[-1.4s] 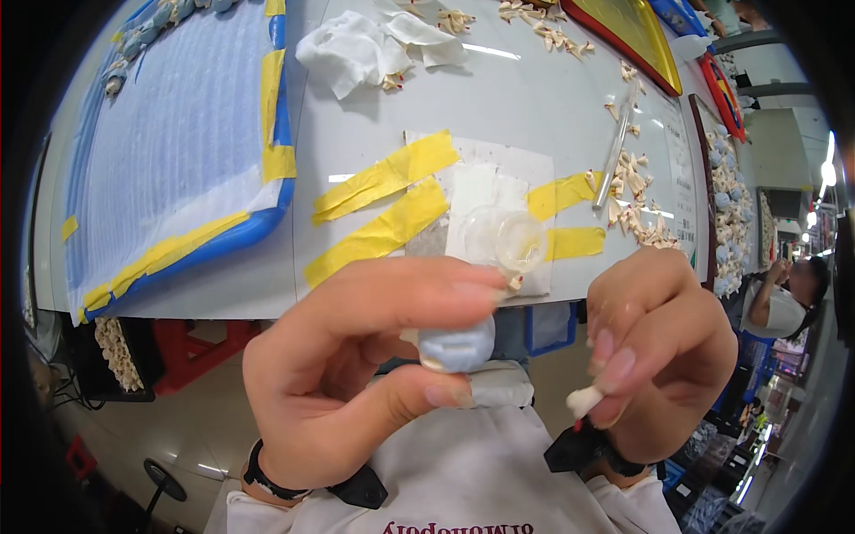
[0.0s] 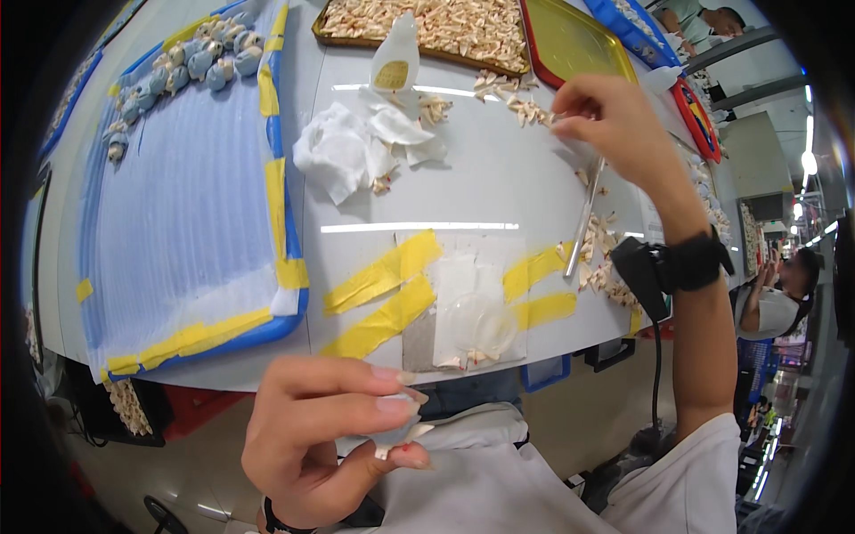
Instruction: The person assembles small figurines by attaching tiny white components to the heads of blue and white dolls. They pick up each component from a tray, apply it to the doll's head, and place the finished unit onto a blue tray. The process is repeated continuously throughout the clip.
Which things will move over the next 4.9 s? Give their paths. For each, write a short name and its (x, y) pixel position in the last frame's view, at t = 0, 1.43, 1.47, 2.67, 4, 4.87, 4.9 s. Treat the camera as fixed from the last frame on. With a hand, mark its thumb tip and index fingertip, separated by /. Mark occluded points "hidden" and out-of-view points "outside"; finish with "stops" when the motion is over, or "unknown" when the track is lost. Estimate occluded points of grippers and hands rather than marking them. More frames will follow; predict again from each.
blue-haired doll head: (395, 425) (380, 418) (381, 417) (421, 411) (712, 258) hidden hidden
small cream doll ear: (418, 431) (355, 409) (358, 407) (445, 395) hidden hidden hidden
small cream doll ear: (549, 120) (612, 348) (614, 353) (521, 331) hidden hidden hidden
left hand: (430, 449)/(371, 404) (426, 476)/(352, 369) (427, 476)/(352, 370) (458, 479)/(413, 372) (378, 424)/(358, 388) (141, 62)/(147, 52) (153, 65)/(157, 51)
right hand: (564, 126)/(565, 112) (615, 354)/(622, 336) (616, 359)/(620, 339) (536, 336)/(542, 329) (714, 262)/(716, 247) (655, 236)/(658, 230) (657, 237)/(661, 230)

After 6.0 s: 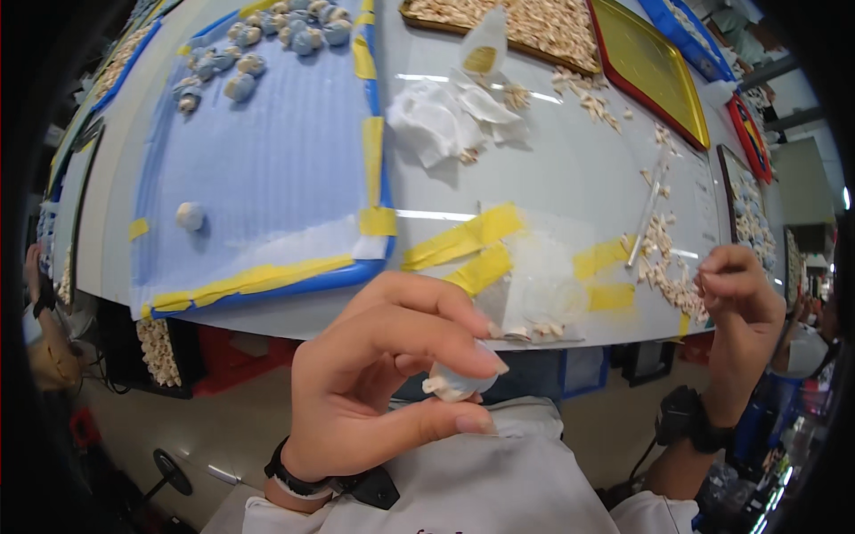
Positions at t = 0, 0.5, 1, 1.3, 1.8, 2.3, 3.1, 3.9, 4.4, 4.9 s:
blue-haired doll head: (462, 374) (489, 362) (497, 367) (512, 365) (532, 407) (475, 363) (449, 365) (446, 353) (469, 351) (475, 377)
small cream doll ear: (699, 278) (655, 270) (573, 307) (597, 351) (556, 413) (496, 373) (467, 374) (467, 362) (470, 353) (465, 372)
small cream doll ear: hidden hidden hidden hidden hidden hidden hidden hidden (698, 353) (659, 327)
left hand: (471, 426)/(476, 349) (513, 413)/(484, 321) (511, 434)/(497, 333) (536, 438)/(510, 330) (520, 426)/(527, 373) (494, 401)/(472, 330) (467, 405)/(448, 334) (462, 396)/(443, 322) (510, 395)/(456, 289) (510, 425)/(474, 319)
right hand: (702, 296)/(708, 283) (651, 273)/(671, 252) (602, 299)/(600, 277) (587, 348)/(614, 320) (551, 386)/(577, 386) (648, 147)/(651, 132) (624, 139)/(634, 138) (689, 170)/(694, 162) (696, 365)/(700, 334) (676, 313)/(680, 298)

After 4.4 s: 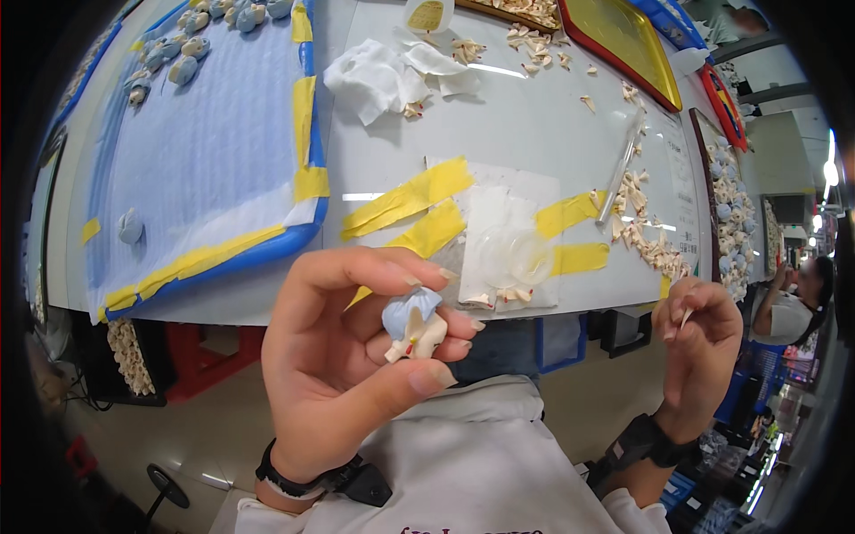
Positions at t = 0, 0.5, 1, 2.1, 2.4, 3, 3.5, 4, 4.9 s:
blue-haired doll head: (414, 322) (424, 353) (419, 337) (447, 380) (444, 361) (449, 381) (533, 360) (740, 227) hidden
small cream doll ear: (415, 324) (412, 348) hidden hidden hidden hidden hidden hidden hidden
small cream doll ear: (685, 316) (641, 289) (578, 254) (552, 359) (525, 387) (475, 379) (547, 362) hidden hidden
left hand: (464, 373)/(399, 252) (471, 409)/(420, 285) (463, 438)/(421, 366) (476, 455)/(437, 338) (463, 438)/(430, 321) (459, 434)/(422, 342) (517, 400)/(507, 364) (368, 356)/(353, 328) (126, 238)/(122, 218)
right hand: (685, 330)/(686, 296) (658, 273)/(661, 256) (584, 266)/(603, 249) (553, 371)/(584, 347) (520, 393)/(555, 375) (487, 376)/(506, 377) (538, 400)/(543, 317) (739, 235)/(739, 219) (672, 195)/(672, 185)

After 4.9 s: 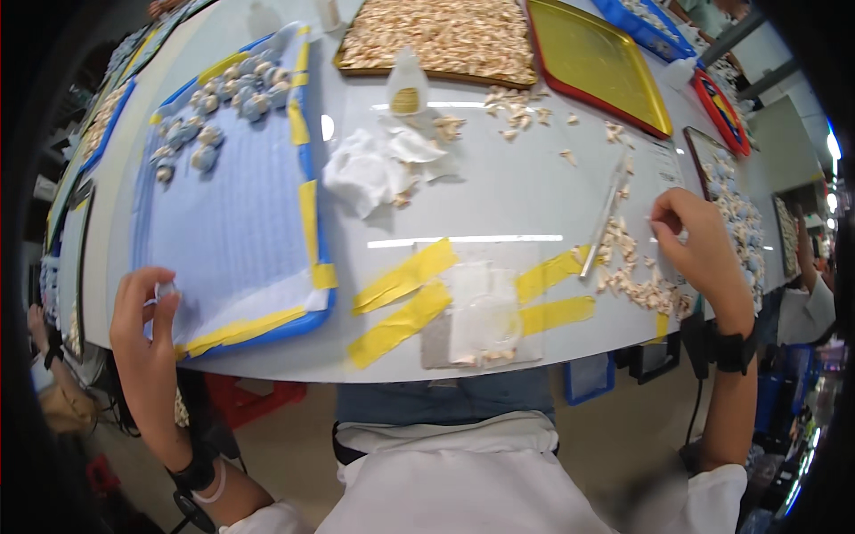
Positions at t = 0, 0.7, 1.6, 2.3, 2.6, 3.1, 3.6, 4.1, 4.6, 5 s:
blue-haired doll head: (164, 292) (366, 434) (391, 408) (377, 390) (405, 413) (456, 439) (381, 385) (377, 388) (377, 398) (371, 399)
small cream doll ear: hidden (679, 262) (610, 314) (501, 324) (496, 436) (491, 445) (421, 405) (415, 399) (397, 392) (389, 398)
small cream doll ear: (568, 158) (568, 158) (568, 158) (568, 158) (568, 158) (568, 158) (570, 153) (614, 223) (658, 325) (667, 263)
left hand: (166, 306)/(161, 290) (361, 431)/(348, 380) (438, 454)/(412, 372) (423, 459)/(411, 365) (462, 473)/(431, 388) (475, 456)/(457, 415) (440, 425)/(398, 366) (431, 424)/(404, 364) (430, 431)/(407, 357) (431, 446)/(402, 365)
right hand: (663, 224)/(661, 214) (681, 270)/(687, 255) (613, 324)/(632, 306) (515, 331)/(521, 303) (489, 443)/(530, 416) (493, 417)/(502, 430) (586, 159)/(587, 144) (684, 227)/(673, 217) (713, 302)/(702, 295) (685, 261)/(688, 246)

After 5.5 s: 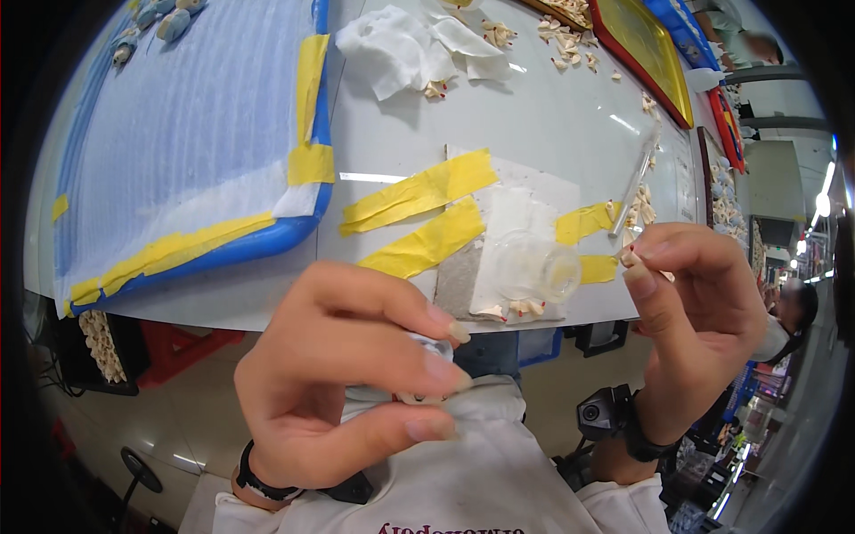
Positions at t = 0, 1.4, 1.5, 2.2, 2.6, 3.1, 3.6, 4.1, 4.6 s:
blue-haired doll head: (430, 363) (503, 408) (504, 407) (560, 386) (739, 266) hidden hidden hidden hidden
small cream doll ear: (629, 256) (525, 405) (525, 404) hidden hidden hidden hidden hidden hidden
bunch of blue-haired doll heads: hidden hidden hidden hidden hidden outside outside (141, 173) (179, 178)
left hand: (456, 447)/(413, 363) (518, 483)/(469, 359) (516, 482)/(469, 361) (540, 434)/(551, 396) (418, 367)/(424, 334) unknown
right hand: (634, 279)/(656, 256) (539, 389)/(558, 401) (539, 390)/(556, 402) (530, 454)/(551, 355) (735, 273)/(742, 253) (732, 261)/(733, 238) (742, 254)/(747, 233) (662, 156)/(666, 138) (706, 238)/(708, 215)

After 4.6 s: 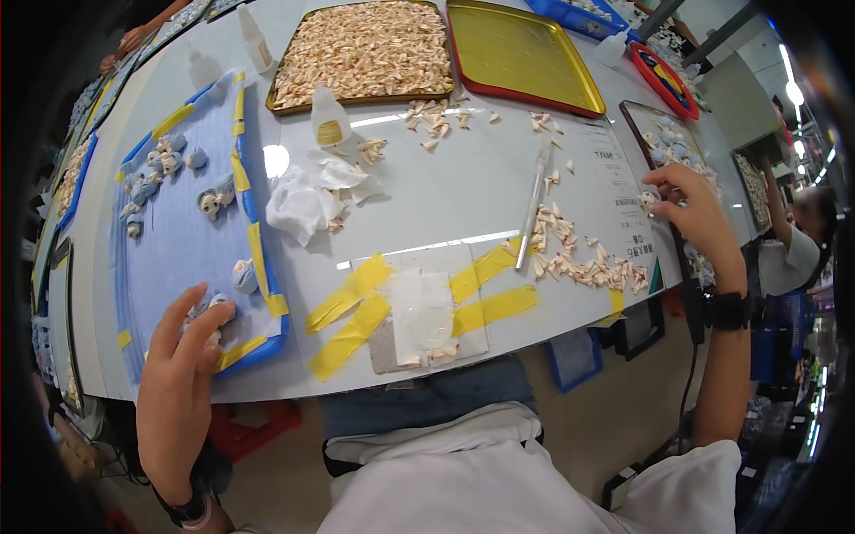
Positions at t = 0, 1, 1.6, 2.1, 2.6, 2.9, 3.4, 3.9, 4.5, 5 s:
silver craft knife: (532, 211) (532, 211) (545, 213) (598, 217) stops
pile of cream doll ears: (577, 256) (577, 256) (557, 260) (615, 269) (623, 240) (628, 254) (626, 241) (629, 226) (619, 227) (620, 214)
left hand: (207, 349)/(224, 313) (207, 348)/(200, 302) (207, 345)/(203, 299) unknown
right hand: (662, 210)/(654, 187) (596, 239)/(577, 207) (569, 261)/(551, 245) (611, 254)/(609, 243) (597, 316)/(594, 289) (585, 342)/(587, 299) (618, 322)/(624, 265) (617, 317)/(624, 251) (615, 263)/(638, 214) (615, 163)/(608, 132)

